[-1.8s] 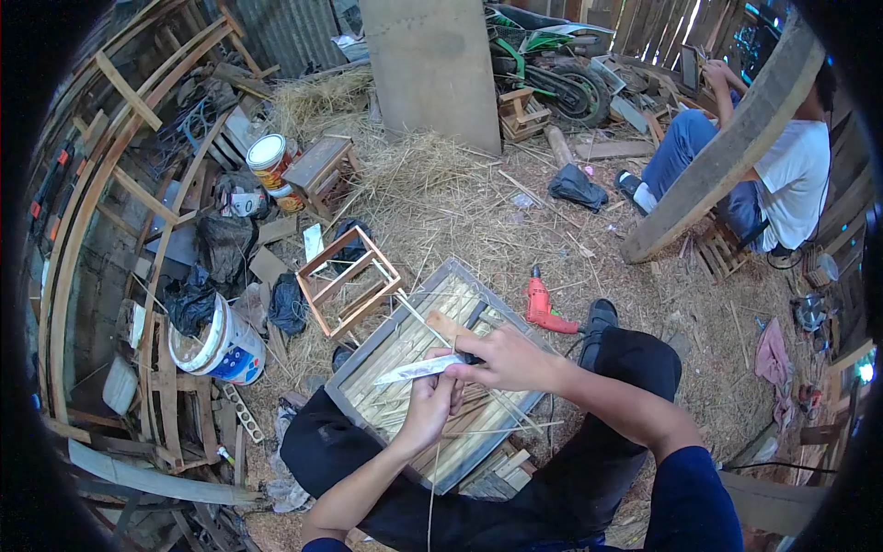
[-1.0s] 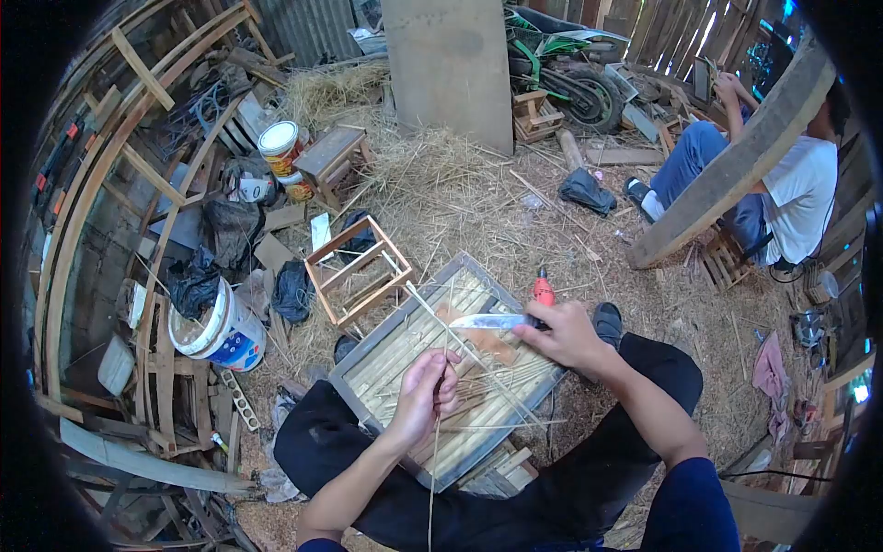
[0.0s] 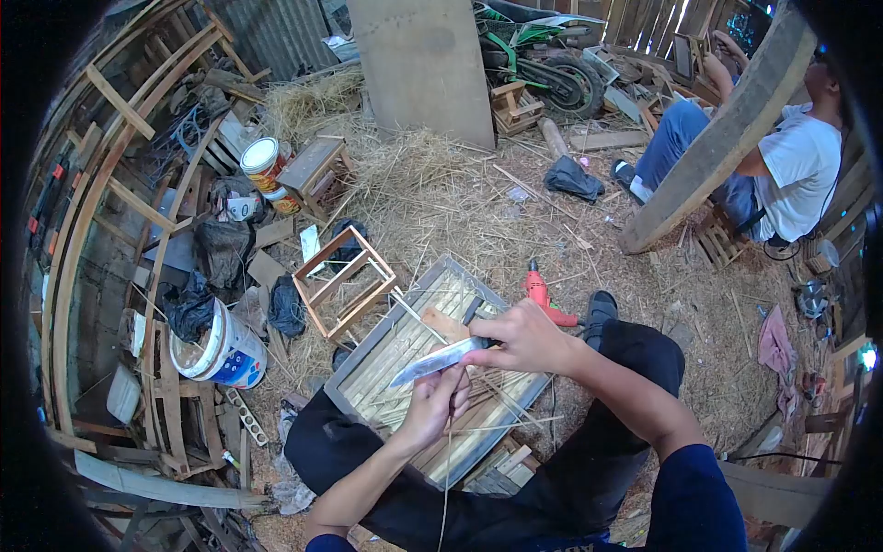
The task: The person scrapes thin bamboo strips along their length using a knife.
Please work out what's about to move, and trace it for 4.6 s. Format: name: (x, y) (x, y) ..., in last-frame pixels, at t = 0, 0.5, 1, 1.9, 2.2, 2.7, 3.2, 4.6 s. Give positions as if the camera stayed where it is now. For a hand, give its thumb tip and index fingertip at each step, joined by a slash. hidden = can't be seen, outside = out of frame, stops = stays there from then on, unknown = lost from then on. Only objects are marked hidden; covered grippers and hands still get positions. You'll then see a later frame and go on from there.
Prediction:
knife with black handle: (448, 356) (486, 322) (487, 325) (476, 314) (518, 280) (451, 365) (478, 323) (517, 293)
thin bamboo strip: (450, 432) (437, 433) (430, 439) (435, 436) (414, 449) (438, 439) (434, 448) (423, 452)
left hand: (460, 363)/(462, 369) (443, 370)/(449, 377) (435, 372)/(438, 376) (447, 370)/(451, 377) (416, 383)/(424, 391) (447, 375)/(451, 391) (448, 381)/(451, 385) (439, 389)/(440, 392)
right hand: (467, 365)/(482, 342) (496, 333)/(520, 319) (499, 337)/(521, 322) (487, 325)/(506, 307) (529, 296)/(547, 288) (467, 372)/(490, 349) (491, 332)/(514, 318) (528, 306)/(550, 299)

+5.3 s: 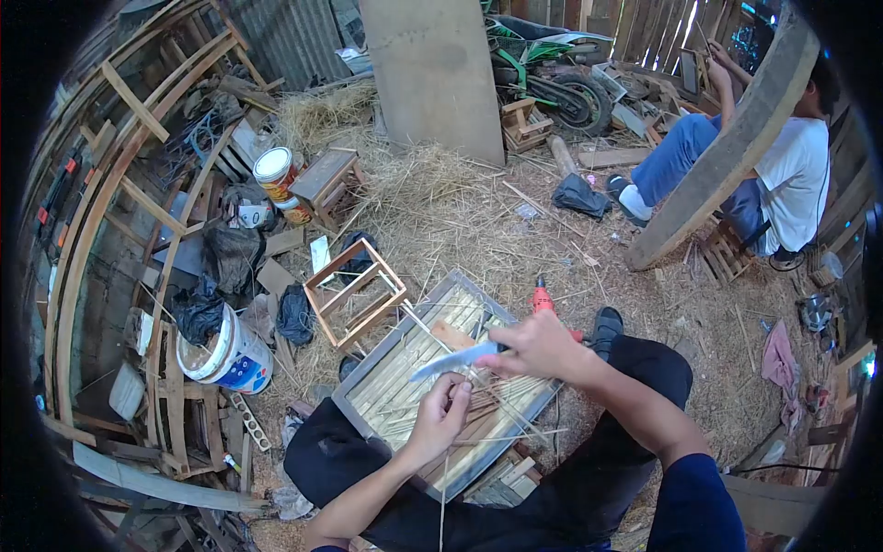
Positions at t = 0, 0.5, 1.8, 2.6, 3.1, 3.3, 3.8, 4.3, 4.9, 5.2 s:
knife with black handle: (466, 356) (512, 326) (500, 285) (443, 376) (470, 354) (493, 315) (515, 336) (463, 375) (488, 288) (497, 334)
thin bamboo strip: (448, 442) (436, 449) (419, 458) (456, 439) (446, 430) (436, 439) (428, 451) (449, 444) (399, 468) (396, 467)
left hand: (467, 388)/(472, 392) (454, 392)/(456, 397) (435, 398)/(436, 400) (465, 373)/(464, 370) (458, 369)/(458, 371) (447, 374)/(450, 378) (443, 389)/(446, 391) (469, 379)/(473, 388) (417, 407)/(430, 420) (412, 398)/(426, 409)
right hand: (483, 366)/(508, 348) (523, 336)/(545, 324) (513, 299)/(538, 293) (463, 384)/(479, 362) (483, 361)/(509, 342) (500, 328)/(529, 317) (524, 345)/(546, 331) (478, 384)/(495, 359) (497, 310)/(522, 306) (507, 343)/(531, 332)

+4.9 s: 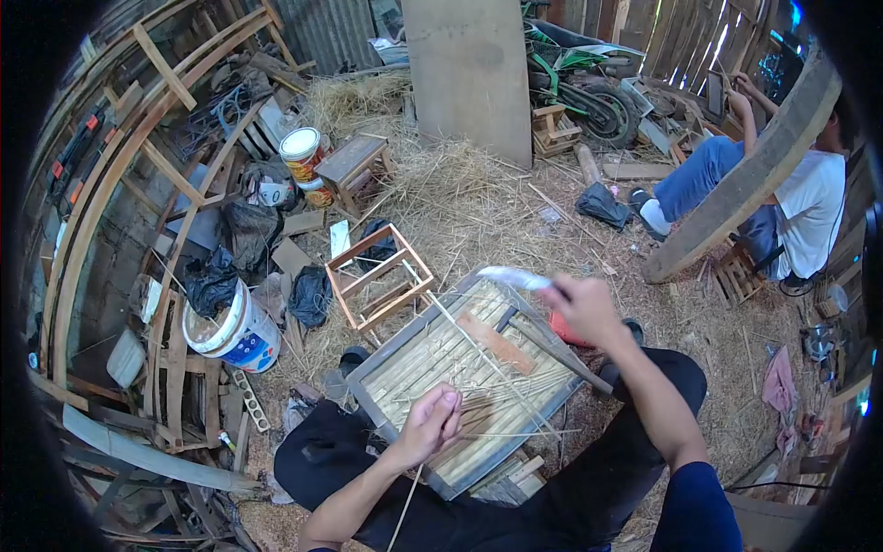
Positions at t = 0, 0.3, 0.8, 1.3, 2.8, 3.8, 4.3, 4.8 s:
knife with black handle: (527, 280) (532, 326) (500, 352) (488, 361) (460, 378) (487, 370) (560, 298) (518, 316)
thin bamboo strip: (425, 455) (419, 455) (453, 441) (466, 433) (453, 437) (458, 444) (461, 452) (475, 439)
left hand: (450, 393)/(461, 408) (442, 384)/(455, 396) (478, 359)/(487, 376) (499, 363)/(503, 377) (474, 371)/(479, 385) (479, 375)/(483, 398) (486, 374)/(488, 399) (496, 356)/(507, 370)
right hand: (535, 302)/(558, 300) (541, 335)/(564, 326) (518, 363)/(535, 341) (509, 366)/(522, 349) (480, 385)/(494, 371) (502, 375)/(520, 354) (572, 313)/(590, 312) (528, 337)/(542, 321)

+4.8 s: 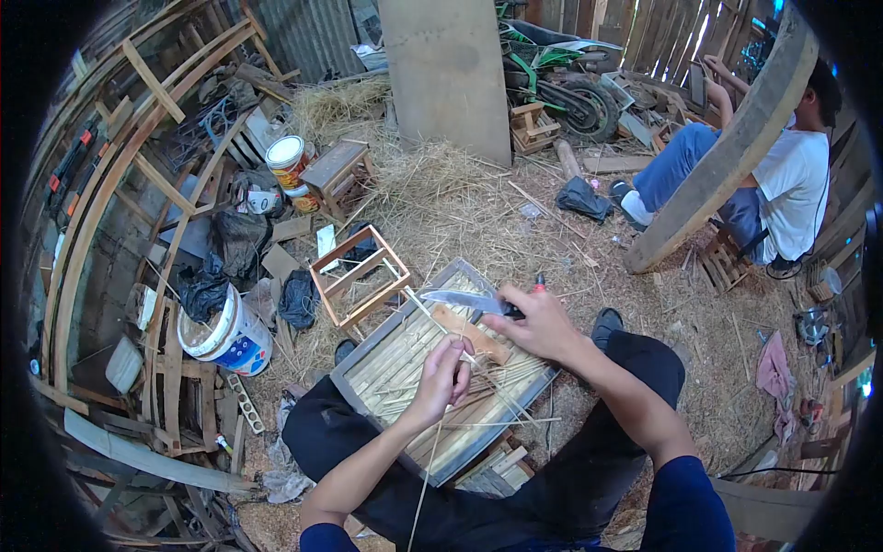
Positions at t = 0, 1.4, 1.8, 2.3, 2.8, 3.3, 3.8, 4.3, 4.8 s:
knife with black handle: (477, 302) (447, 340) (446, 355) (449, 354) (487, 313) (437, 333) (462, 317) (474, 319) (431, 335)
thin bamboo strip: (441, 422) (436, 403) (436, 403) (429, 401) (408, 403) (436, 390) (428, 398) (414, 407) (431, 401)
left hand: (458, 341)/(471, 355) (460, 350)/(467, 353) (457, 359)/(459, 369) (448, 359)/(453, 371) (423, 346)/(437, 353) (452, 336)/(459, 348) (443, 350)/(451, 355) (428, 348)/(441, 352) (446, 337)/(454, 350)
right hand: (487, 321)/(503, 307) (459, 355)/(471, 344) (463, 364)/(473, 354) (469, 357)/(485, 342) (498, 324)/(518, 318) (458, 342)/(473, 329) (477, 324)/(491, 317) (483, 327)/(503, 319) (452, 344)/(464, 335)

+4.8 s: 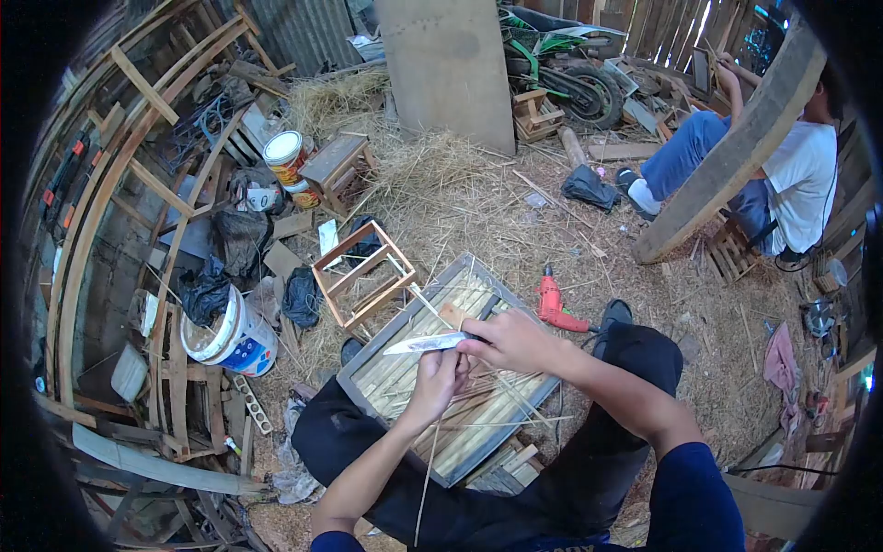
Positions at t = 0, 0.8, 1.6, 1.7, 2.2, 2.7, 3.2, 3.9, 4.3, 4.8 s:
knife with black handle: (440, 341) (531, 267) (428, 336) (432, 340) (459, 346) (532, 289) (434, 365) (490, 284) (510, 318) (445, 358)
thin bamboo strip: (441, 408) (425, 427) (436, 402) (444, 399) (451, 399) (411, 429) (436, 432) (424, 422) (408, 434) (434, 425)
left hand: (456, 341)/(464, 355) (444, 365)/(457, 362) (448, 338)/(455, 351) (458, 342)/(464, 354) (469, 349)/(477, 361) (431, 364)/(444, 361) (453, 354)/(458, 350) (447, 348)/(454, 351) (425, 359)/(432, 358) (454, 354)/(453, 348)
right hand: (462, 350)/(474, 339) (543, 283)/(554, 287) (451, 343)/(458, 328) (458, 344)/(457, 323) (481, 349)/(483, 332) (548, 299)/(560, 296) (452, 372)/(452, 346) (508, 292)/(526, 292) (523, 325)/(540, 322) (460, 367)/(469, 357)

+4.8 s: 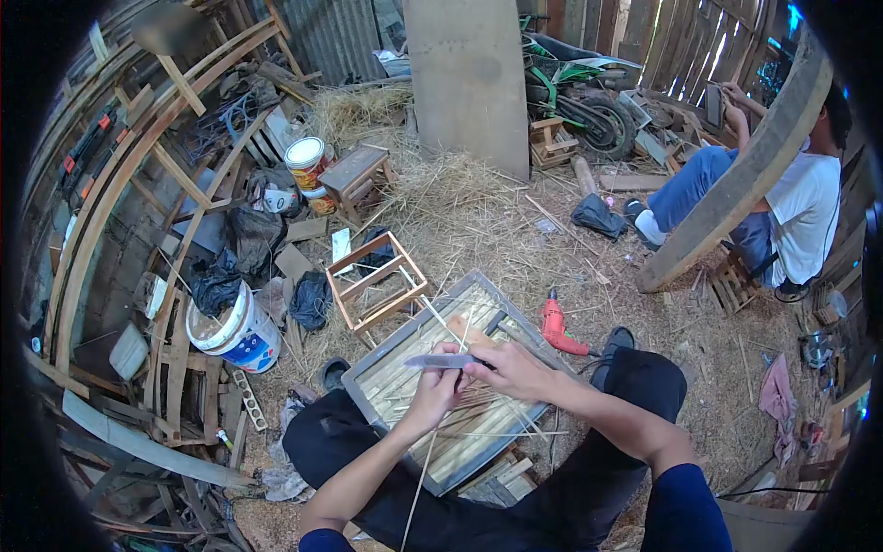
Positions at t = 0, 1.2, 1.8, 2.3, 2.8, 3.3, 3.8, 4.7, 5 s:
knife with black handle: (454, 362) (515, 287) (469, 369) (457, 360) (500, 313) (499, 332) (452, 367) (515, 306) (564, 308)
thin bamboo strip: (437, 425) (438, 440) (447, 420) (450, 414) (433, 418) (427, 426) (446, 423) (435, 446) (415, 435)
left hand: (462, 358)/(461, 353) (471, 378)/(472, 376) (467, 366)/(469, 363) (470, 358)/(470, 363) (448, 355)/(451, 358) (442, 358)/(450, 365) (471, 366)/(471, 360) (463, 374)/(470, 381) (434, 373)/(450, 372)
right hand: (467, 371)/(476, 363) (525, 297)/(537, 306) (486, 374)/(498, 357) (476, 364)/(492, 347) (510, 310)/(526, 309) (508, 339)/(525, 331) (471, 373)/(485, 357) (530, 317)/(547, 319) (570, 319)/(575, 316)

